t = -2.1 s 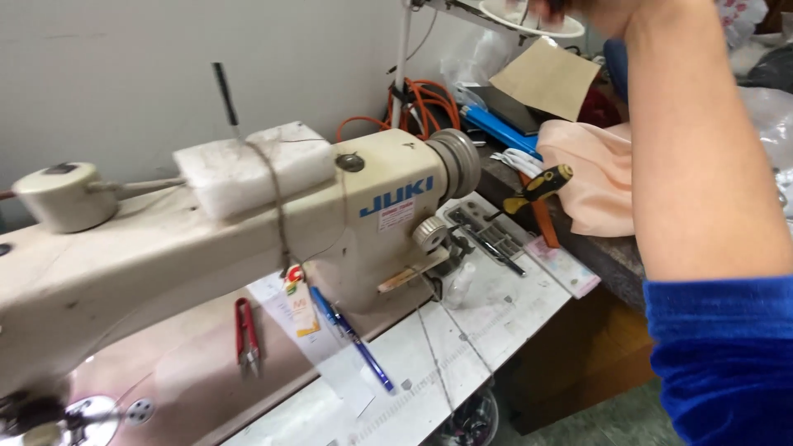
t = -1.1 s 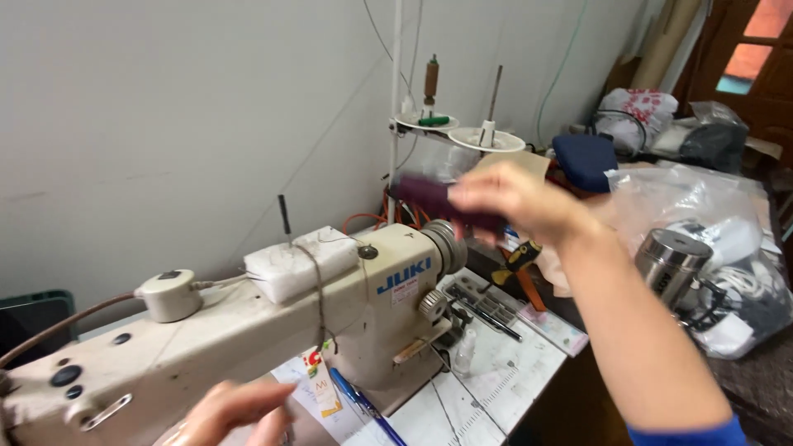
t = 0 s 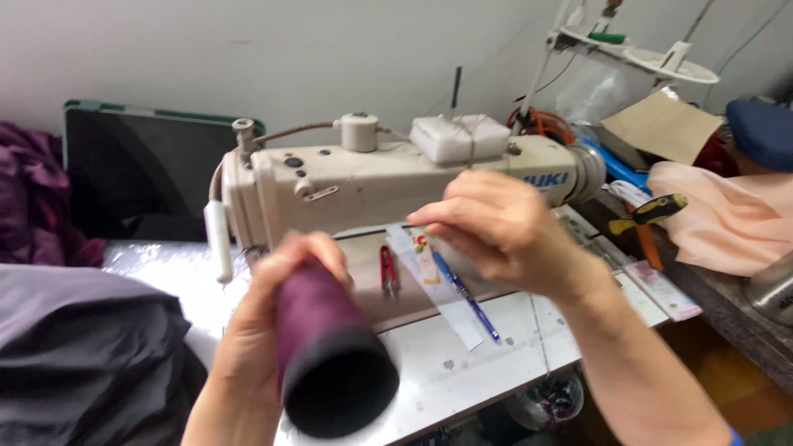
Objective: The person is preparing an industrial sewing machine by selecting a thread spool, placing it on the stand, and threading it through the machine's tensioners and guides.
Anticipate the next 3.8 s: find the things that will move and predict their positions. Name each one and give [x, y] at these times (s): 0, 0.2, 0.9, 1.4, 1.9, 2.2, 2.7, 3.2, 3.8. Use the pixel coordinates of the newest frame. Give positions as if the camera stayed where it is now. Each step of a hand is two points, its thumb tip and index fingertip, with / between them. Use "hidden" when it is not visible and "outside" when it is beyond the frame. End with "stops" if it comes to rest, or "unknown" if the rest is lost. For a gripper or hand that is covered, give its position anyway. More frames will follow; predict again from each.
purple thread cone: [325, 341] [291, 216] [311, 301] [291, 293] [319, 354] [281, 324] [297, 368] [275, 278] [326, 385]
left hand: [291, 239]/[331, 275] [222, 244]/[239, 239] [246, 291]/[264, 308] [264, 295]/[253, 305] [277, 312]/[263, 323] [261, 308]/[242, 315] [214, 321]/[242, 326] [225, 301]/[223, 308] [247, 321]/[269, 333]
right hand: [428, 235]/[413, 222] [349, 346]/[342, 355] [379, 300]/[358, 312] [348, 345]/[342, 355] [359, 271]/[349, 276] [338, 319]/[333, 336] [370, 272]/[360, 274] [354, 338]/[351, 338] [370, 267]/[362, 272]

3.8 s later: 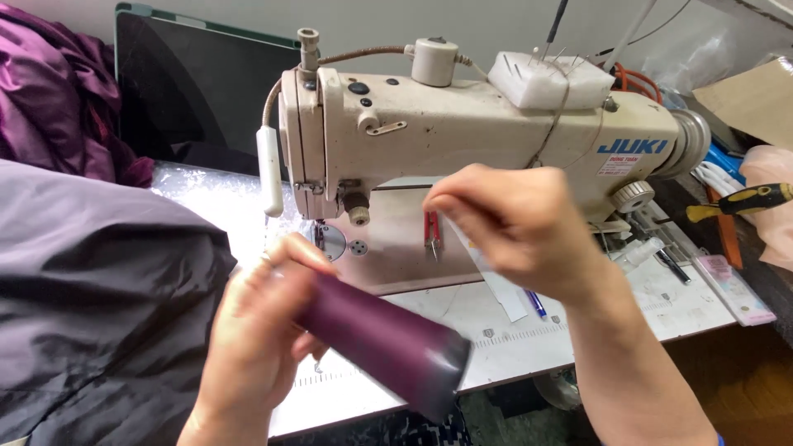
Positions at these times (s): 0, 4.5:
purple thread cone: [378, 341] [392, 233]
left hand: [301, 262]/[321, 278] [330, 387]/[322, 420]
right hand: [436, 222]/[426, 226] [396, 298]/[381, 333]

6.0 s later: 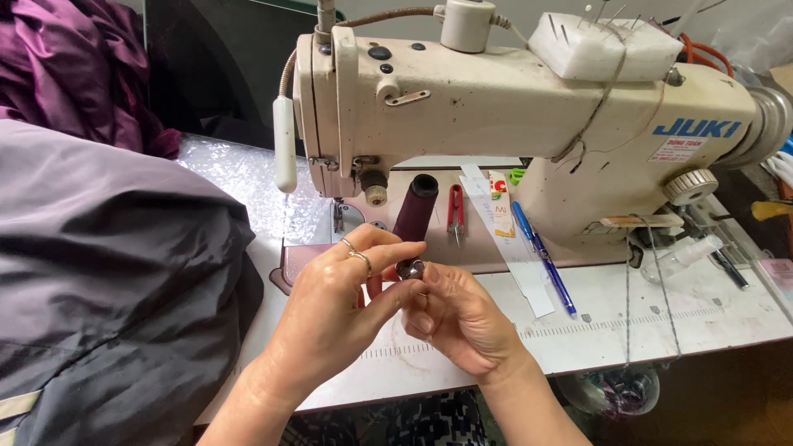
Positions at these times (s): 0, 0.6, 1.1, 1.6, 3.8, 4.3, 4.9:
metal bobbin case: [410, 269] [403, 277] [361, 278] [359, 282] [320, 263] [337, 259] [356, 254]
bobbin with purple thread: [414, 269] hidden hidden hidden hidden outside outside
left hand: [419, 287]/[421, 253] [413, 288]/[418, 259] [371, 284]/[371, 265] [367, 292]/[372, 275] [327, 267]/[329, 253] unknown
right hand: [426, 267]/[408, 288] [433, 239]/[419, 266] outside/[329, 387] outside outside outside outside

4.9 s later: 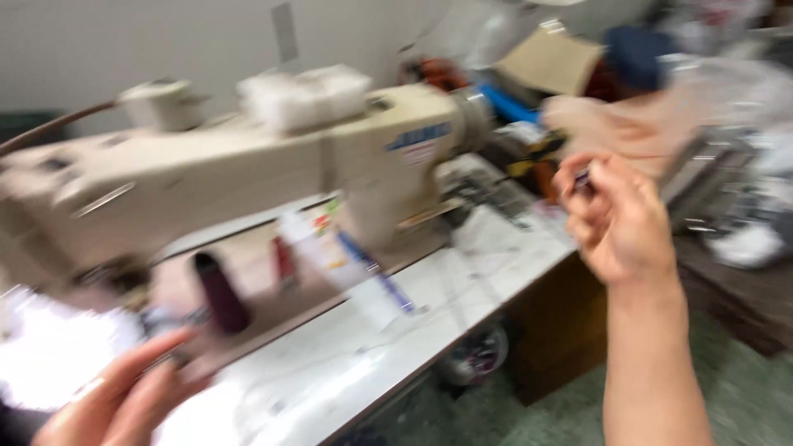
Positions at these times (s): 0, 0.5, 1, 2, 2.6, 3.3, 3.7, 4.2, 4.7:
metal bobbin case: [174, 361] [189, 376] [150, 396] [167, 402] [136, 398] hidden hidden [127, 407] hidden
bobbin with purple thread: [582, 182] [290, 353] hidden hidden hidden hidden hidden hidden [194, 385]
left hand: [158, 386]/[177, 347] [181, 399]/[205, 349] [140, 414]/[170, 365] [168, 421]/[183, 367] [142, 415]/[146, 369] [236, 360]/[214, 343] [190, 387]/[181, 366] [258, 373]/[244, 361] [202, 394]/[193, 379]
right hand: [594, 169]/[575, 169] [255, 370]/[237, 362] [247, 366]/[242, 369] [264, 307]/[262, 315] [303, 294]/[310, 297] [257, 335]/[228, 345] [259, 324]/[225, 327] [235, 351]/[209, 310] [300, 291]/[295, 305]

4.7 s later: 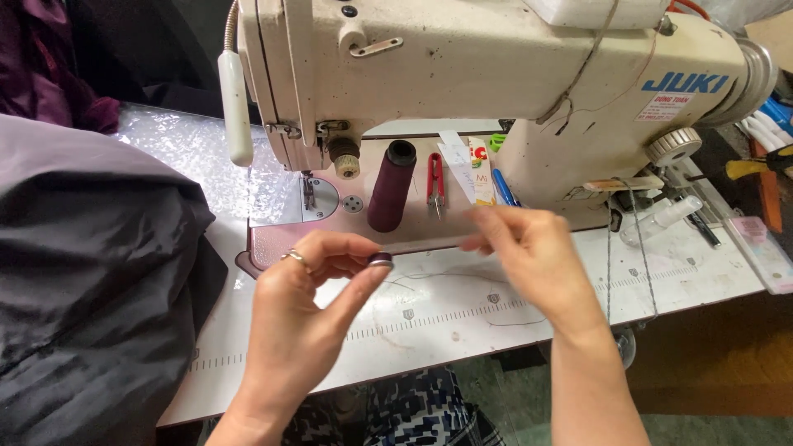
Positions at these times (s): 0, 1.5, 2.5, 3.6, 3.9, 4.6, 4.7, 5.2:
bobbin with purple thread: [380, 260] [383, 264] [395, 277] [387, 256] [403, 273] [392, 263] [387, 258] [390, 256]
left hand: [387, 271]/[379, 254] [379, 270]/[386, 251] [387, 285]/[401, 257] [385, 273]/[382, 249] [400, 287]/[401, 260] [391, 279]/[390, 252] [386, 274]/[384, 249] [390, 272]/[387, 247]
right hand: [478, 212]/[457, 223] [392, 290]/[394, 259] [421, 249]/[416, 247] [397, 298]/[412, 307] [411, 245]/[412, 253] [401, 263]/[407, 270] [399, 295]/[413, 304] [403, 291]/[414, 304]

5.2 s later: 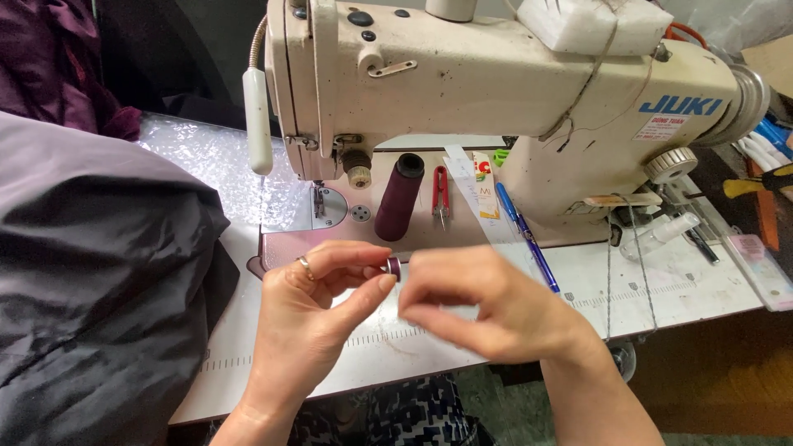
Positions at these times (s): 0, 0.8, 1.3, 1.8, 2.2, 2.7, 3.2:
right hand: [405, 303]/[415, 316] [397, 308]/[412, 317] [399, 310]/[408, 319] [402, 282]/[407, 291] [396, 312]/[405, 322] [395, 279]/[402, 287] [397, 266]/[403, 276]

